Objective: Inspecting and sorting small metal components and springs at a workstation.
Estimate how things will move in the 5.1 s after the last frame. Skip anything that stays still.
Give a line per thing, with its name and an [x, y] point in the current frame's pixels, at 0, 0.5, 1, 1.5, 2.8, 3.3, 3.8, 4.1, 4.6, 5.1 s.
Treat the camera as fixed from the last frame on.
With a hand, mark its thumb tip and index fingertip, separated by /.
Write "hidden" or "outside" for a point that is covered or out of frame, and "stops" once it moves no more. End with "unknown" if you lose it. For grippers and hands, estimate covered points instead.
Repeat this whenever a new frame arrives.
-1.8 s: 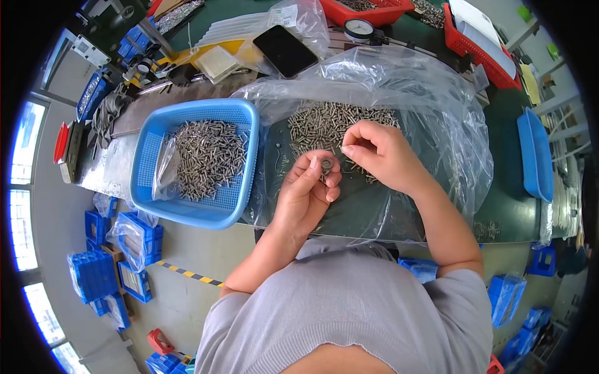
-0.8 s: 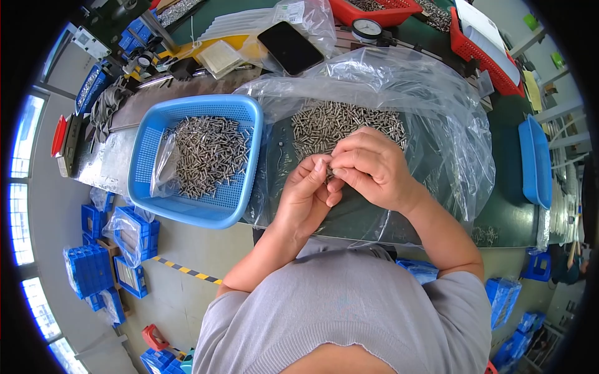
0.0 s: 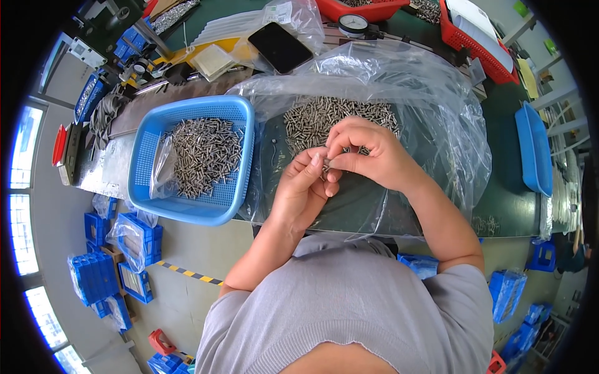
small round metal ring gauge: [326, 165] [322, 158] [323, 161] [325, 164] [314, 158] [321, 164] [325, 168] [323, 164] [315, 158] [318, 160]
handful of small metal pins: [324, 175] [319, 170] [318, 173] [321, 175] [312, 170] [319, 175] [322, 175] [323, 175] [314, 169] [315, 171]
small metal pin: hidden hidden hidden hidden [345, 157] [333, 158] [327, 159] [323, 160] hidden hidden
left hand: [316, 155]/[332, 151] [308, 155]/[327, 148] [310, 158]/[322, 153] [314, 158]/[325, 158] [297, 152]/[318, 148] [309, 157]/[322, 157] [314, 157]/[324, 159] [315, 154]/[329, 158] [300, 152]/[320, 148] [303, 154]/[321, 153]
right hand: [336, 161]/[338, 156] [353, 158]/[352, 153] [357, 154]/[356, 155] [344, 158]/[349, 157] [357, 158]/[353, 152] [340, 154]/[348, 152] [331, 161]/[335, 153] [332, 161]/[335, 150] [350, 150]/[347, 141] [341, 146]/[345, 141]

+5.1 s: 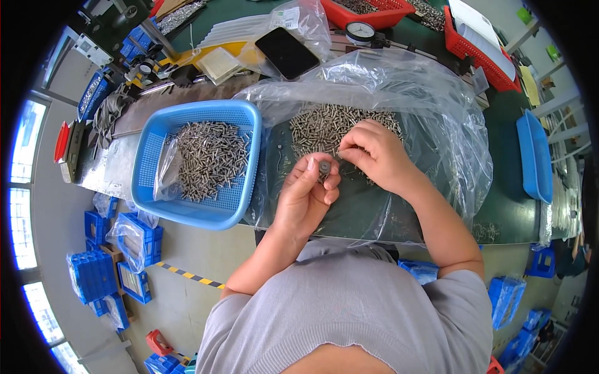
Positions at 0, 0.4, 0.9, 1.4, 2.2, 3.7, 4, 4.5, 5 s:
small round metal ring gauge: [324, 166] [328, 172] [328, 172] [305, 165] [301, 169] hidden [326, 174] [309, 166] [320, 171]
handful of small metal pins: [321, 178] [326, 182] [327, 182] [309, 175] [306, 178] hidden [325, 184] [310, 177] [317, 182]
small metal pin: [337, 155] [332, 169] hidden hidden hidden hidden hidden hidden hidden
small metal pin: hidden hidden hidden hidden [326, 150] [325, 173] [326, 172] hidden hidden
left hand: [310, 160]/[327, 160] [318, 162]/[329, 164] [314, 160]/[330, 163] [287, 159]/[307, 156] [281, 165]/[303, 159] [317, 169]/[326, 171] [311, 164]/[327, 167] [293, 162]/[311, 158] [304, 165]/[318, 164]
right hand: [346, 153]/[351, 149] [337, 166]/[341, 168] [337, 170]/[338, 159] [343, 159]/[342, 150] [343, 159]/[338, 151] [330, 178]/[336, 169] [335, 172]/[339, 163] [338, 156]/[333, 146] [340, 155]/[346, 151]

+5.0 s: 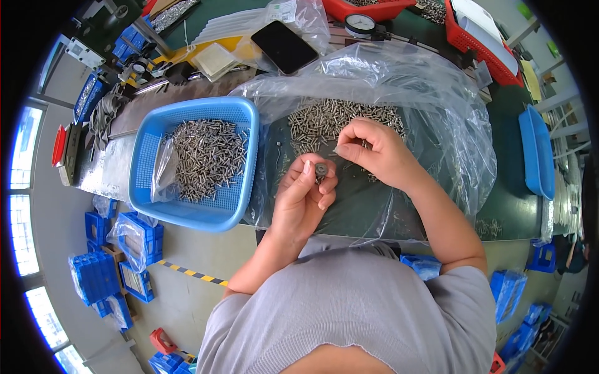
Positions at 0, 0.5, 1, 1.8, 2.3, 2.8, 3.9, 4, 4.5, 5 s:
small metal pin: [333, 151] [329, 170] [325, 172] hidden hidden hidden hidden hidden hidden hidden
left hand: [304, 163]/[319, 162] [316, 165]/[327, 166] [316, 164]/[331, 168] [304, 164]/[323, 157] [314, 163]/[325, 161] [320, 163]/[334, 162] [314, 163]/[325, 163] [316, 163]/[328, 163] [319, 162]/[332, 165] [312, 162]/[326, 157]
right hand: [341, 152]/[347, 148] [332, 168]/[340, 168] [333, 178]/[340, 164] [341, 160]/[340, 155] [336, 170]/[335, 165] [342, 169]/[343, 157] [344, 158]/[348, 158] [340, 163]/[344, 164] [336, 173]/[338, 163] [359, 148]/[360, 139]

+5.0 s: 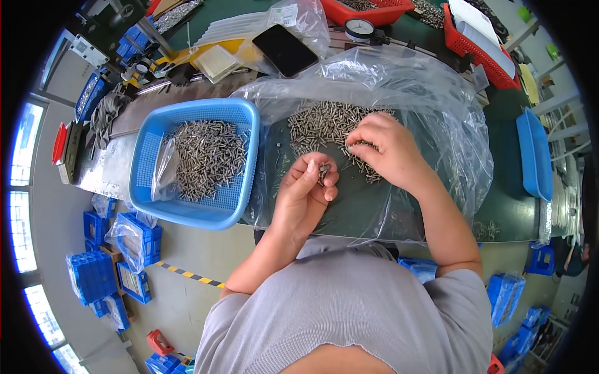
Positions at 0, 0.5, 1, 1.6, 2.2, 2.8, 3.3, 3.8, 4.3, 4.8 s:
small metal pin: hidden [336, 155] [336, 162] [322, 169] [328, 168] hidden hidden hidden hidden hidden
right hand: [357, 150]/[358, 141] [347, 157]/[348, 154] [343, 160]/[344, 158] [336, 170]/[335, 162] [335, 171]/[339, 161] [341, 158]/[342, 153] [341, 158]/[340, 159] [335, 172]/[333, 167] [342, 169]/[341, 160] [344, 156]/[345, 148]

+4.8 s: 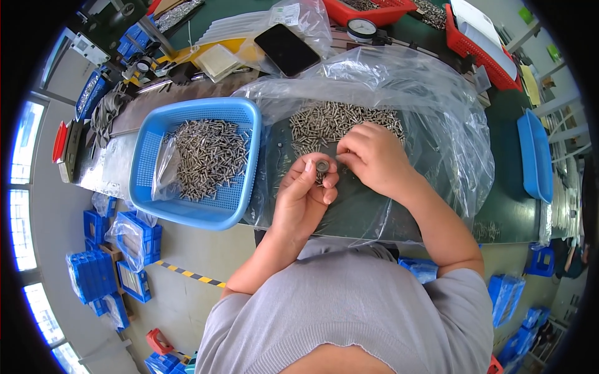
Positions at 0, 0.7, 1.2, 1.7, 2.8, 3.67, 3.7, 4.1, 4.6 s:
small round metal ring gauge: [322, 166] [328, 173] [328, 175] [328, 173] [333, 175] [323, 165] [322, 165] [320, 165] [328, 169]
small metal pin: [336, 157] [330, 171] [330, 173] [330, 170] hidden hidden hidden hidden hidden
left hand: [306, 161]/[324, 160] [316, 166]/[327, 163] [319, 165]/[330, 167] [315, 165]/[328, 165] [323, 166]/[332, 174] [310, 158]/[330, 154] [309, 158]/[329, 153] [306, 160]/[326, 157] [315, 162]/[329, 163]
right hand: [345, 156]/[346, 148] [336, 169]/[337, 166] [340, 180]/[339, 169] [341, 168]/[343, 167] [337, 180]/[342, 169] [357, 151]/[357, 145] [359, 150]/[359, 143] [351, 164]/[356, 156] [347, 160]/[346, 160]

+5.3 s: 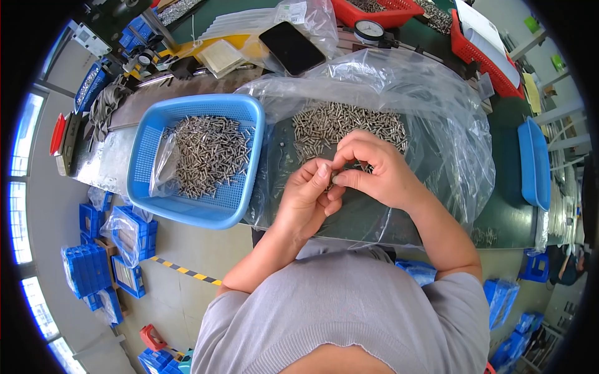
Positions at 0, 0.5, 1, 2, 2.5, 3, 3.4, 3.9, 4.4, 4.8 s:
small round metal ring gauge: [334, 175] [324, 166] [327, 167] [332, 174] [326, 165] [329, 168] [332, 172] [330, 175] [327, 167] [328, 169]
small metal pin: hidden hidden hidden hidden hidden [339, 156] [334, 169] hidden hidden hidden
left hand: [324, 163]/[335, 169] [310, 159]/[327, 160] [314, 162]/[328, 162] [324, 165]/[334, 170] [313, 161]/[329, 157] [319, 165]/[330, 159] [320, 165]/[329, 167] [320, 163]/[332, 169] [315, 166]/[326, 161] [317, 167]/[328, 162]
right hand: [340, 178]/[343, 168] [353, 148]/[357, 141] [345, 150]/[348, 146] [338, 176]/[340, 166] [354, 151]/[358, 148] [345, 155]/[349, 150] [338, 164]/[342, 167] [333, 177]/[341, 166] [360, 157]/[362, 150] [357, 160]/[358, 155]

